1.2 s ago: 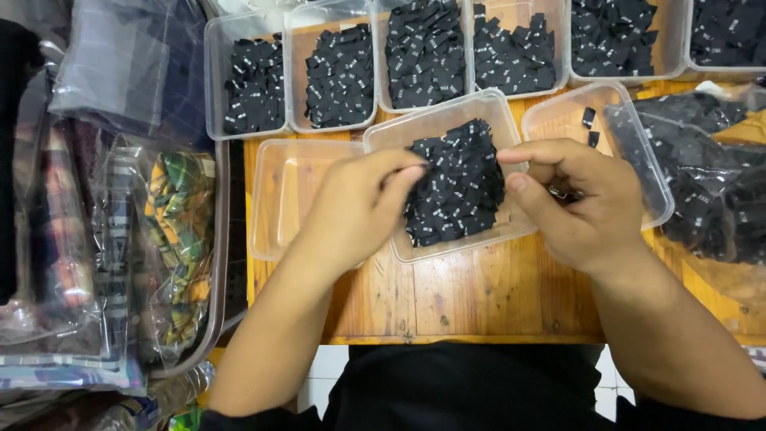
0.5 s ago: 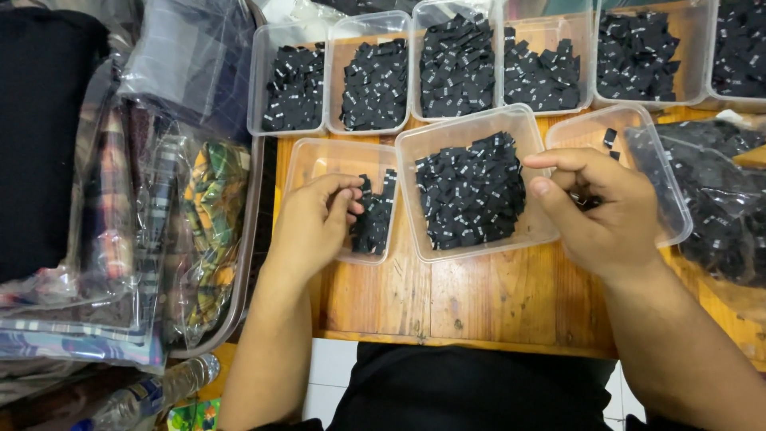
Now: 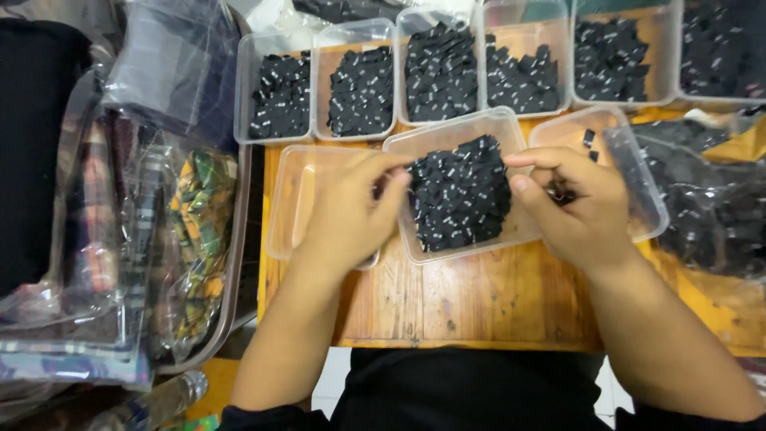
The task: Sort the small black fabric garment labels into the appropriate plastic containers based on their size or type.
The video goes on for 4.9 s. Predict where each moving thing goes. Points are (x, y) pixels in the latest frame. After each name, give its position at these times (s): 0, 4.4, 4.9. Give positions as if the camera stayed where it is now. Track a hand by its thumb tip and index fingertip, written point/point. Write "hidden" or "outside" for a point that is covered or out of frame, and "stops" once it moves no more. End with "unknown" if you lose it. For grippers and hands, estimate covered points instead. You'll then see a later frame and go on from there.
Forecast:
large clear plastic tub of black labels: (461, 187) (452, 219) (452, 219)

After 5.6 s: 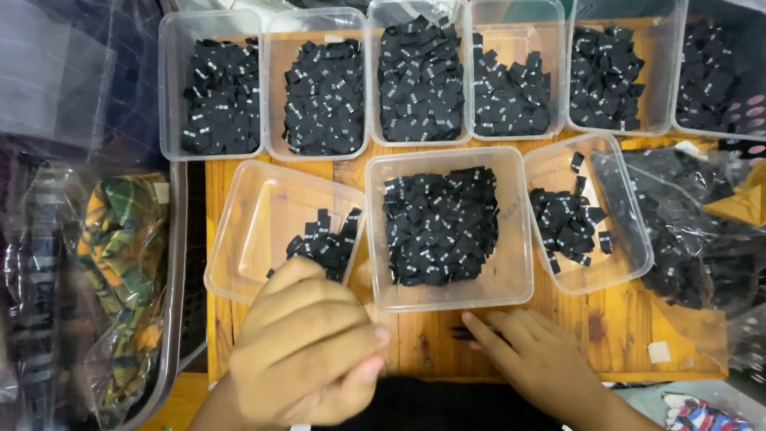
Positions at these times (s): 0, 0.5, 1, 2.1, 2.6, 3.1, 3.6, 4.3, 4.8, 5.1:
large clear plastic tub of black labels: (449, 229) (449, 229) (449, 229) (449, 229) (449, 229) (449, 229) (449, 229) (448, 255) (459, 266) (451, 263)
black thread snips: (463, 333) (480, 329) stops
handful of small black fabric labels: hidden hidden hidden (457, 266) (394, 254) (393, 249) (397, 254) (417, 256) (428, 265) (416, 257)
left hand: (383, 357)/(382, 337) (305, 334)/(287, 330) (305, 314)/(308, 309) (453, 279)/(450, 266) (388, 261)/(396, 260) (399, 265)/(383, 235) (402, 265)/(388, 256) (413, 261)/(416, 251) (430, 274)/(430, 256) (415, 269)/(418, 237)
right hand: (489, 346)/(469, 317) (508, 302)/(488, 283) (448, 246)/(456, 237) (467, 285)/(463, 270) (505, 211)/(494, 185) (491, 215)/(465, 185) (506, 205)/(491, 161) (486, 224)/(498, 221) (484, 213)/(500, 229) (494, 234)/(492, 225)

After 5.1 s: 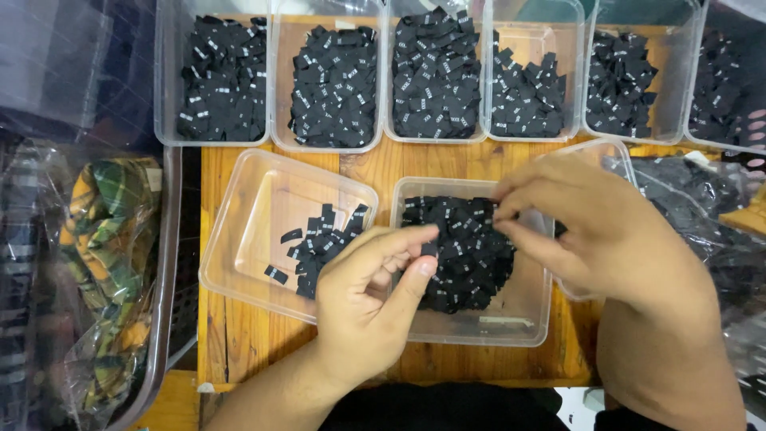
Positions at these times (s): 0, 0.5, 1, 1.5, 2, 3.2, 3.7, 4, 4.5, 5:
handful of small black fabric labels: (430, 250) (444, 254) (452, 254) (449, 254) (376, 258) (378, 260) (388, 241) (396, 257) (392, 259) (387, 257)
left hand: (428, 262)/(432, 231) (440, 269)/(426, 230) (443, 269)/(434, 226) (448, 265)/(444, 251) (378, 243)/(393, 242) (375, 233)/(402, 243) (415, 253)/(421, 238) (438, 255)/(432, 249) (398, 254)/(391, 238) (393, 259)/(399, 235)
right hand: (504, 230)/(500, 221) (472, 271)/(460, 224) (462, 264)/(446, 237) (450, 259)/(447, 259) (447, 260)/(440, 253) (421, 281)/(413, 276) (459, 259)/(465, 271) (455, 259)/(454, 264) (476, 287)/(434, 294) (466, 291)/(428, 303)

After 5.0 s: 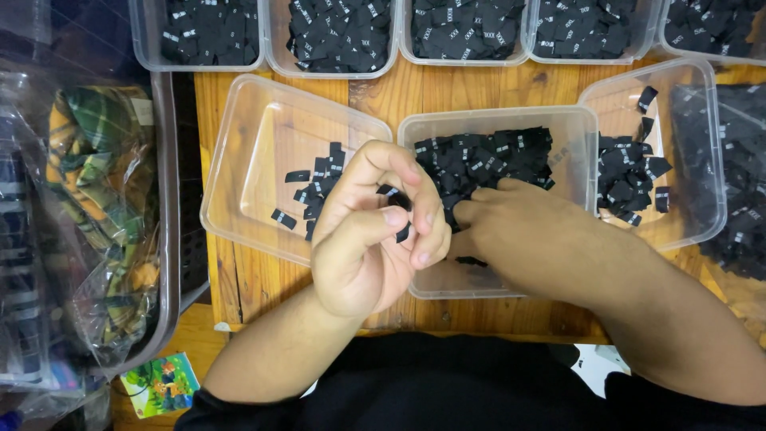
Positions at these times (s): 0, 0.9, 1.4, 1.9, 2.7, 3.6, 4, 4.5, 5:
handful of small black fabric labels: (399, 213) (388, 202) (415, 225) (410, 221) (400, 232) (402, 203) (412, 219) (404, 212) (408, 214)
left hand: (405, 215)/(414, 186) (420, 208)/(428, 200) (485, 234)/(475, 232) (419, 216)/(402, 211) (417, 211)/(418, 213) (432, 208)/(440, 210) (483, 215)/(476, 199) (464, 197)/(462, 201) (401, 157)/(467, 177)
right hand: (490, 249)/(446, 261) (504, 219)/(497, 215) (499, 224)/(478, 194) (492, 206)/(448, 176) (498, 235)/(504, 243) (490, 230)/(495, 235) (501, 209)/(494, 211) (504, 223)/(472, 201) (490, 218)/(463, 209)

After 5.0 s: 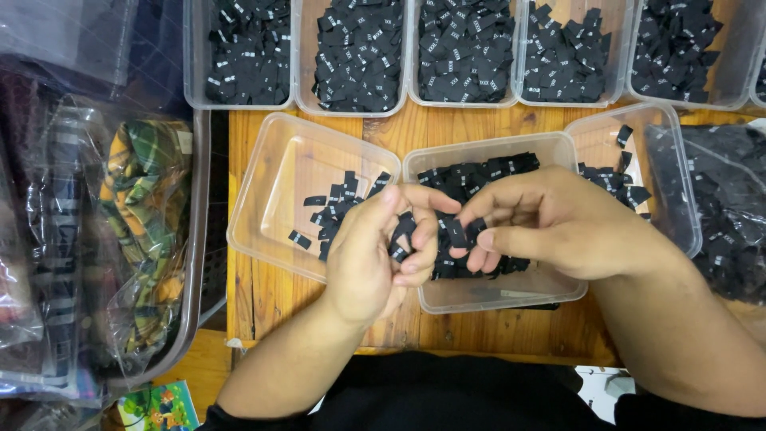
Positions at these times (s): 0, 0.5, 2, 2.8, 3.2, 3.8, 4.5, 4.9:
handful of small black fabric labels: (402, 237) (423, 249) (381, 225) (382, 225) (408, 236) (392, 219) stops
left hand: (396, 189)/(453, 206) (397, 205)/(462, 213) (363, 181)/(386, 203) (370, 189)/(392, 207) (399, 205)/(441, 208) (378, 184)/(422, 190) (376, 188)/(418, 191) (373, 187)/(413, 193)
right hand: (475, 242)/(452, 234) (521, 233)/(482, 195) (480, 232)/(470, 220) (467, 231)/(464, 224) (457, 234)/(444, 219) (470, 235)/(472, 237) (466, 240)/(459, 221) (476, 228)/(463, 220)

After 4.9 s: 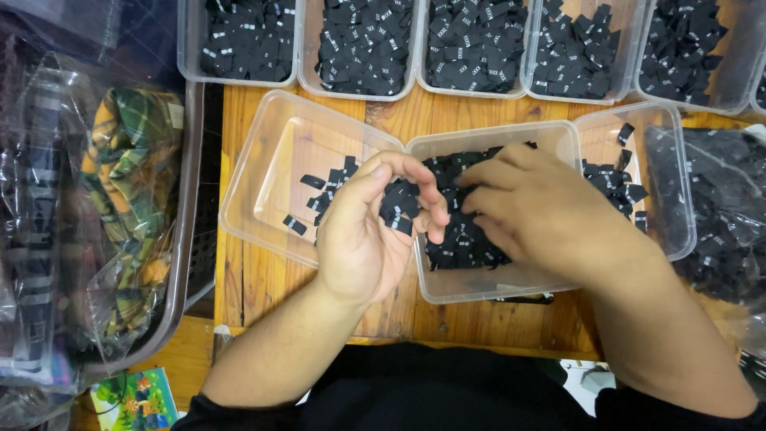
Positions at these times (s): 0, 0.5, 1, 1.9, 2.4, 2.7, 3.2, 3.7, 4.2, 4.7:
small black fabric label: hidden hidden hidden hidden hidden hidden hidden (584, 194) (620, 173) hidden
right hand: (480, 221)/(467, 211) (475, 221)/(455, 212) (482, 224)/(456, 185) (632, 198)/(617, 196) (598, 176)/(593, 176) (483, 246)/(467, 245) (476, 241)/(474, 254) (594, 208)/(575, 162) (627, 183)/(622, 165) (483, 241)/(456, 243)

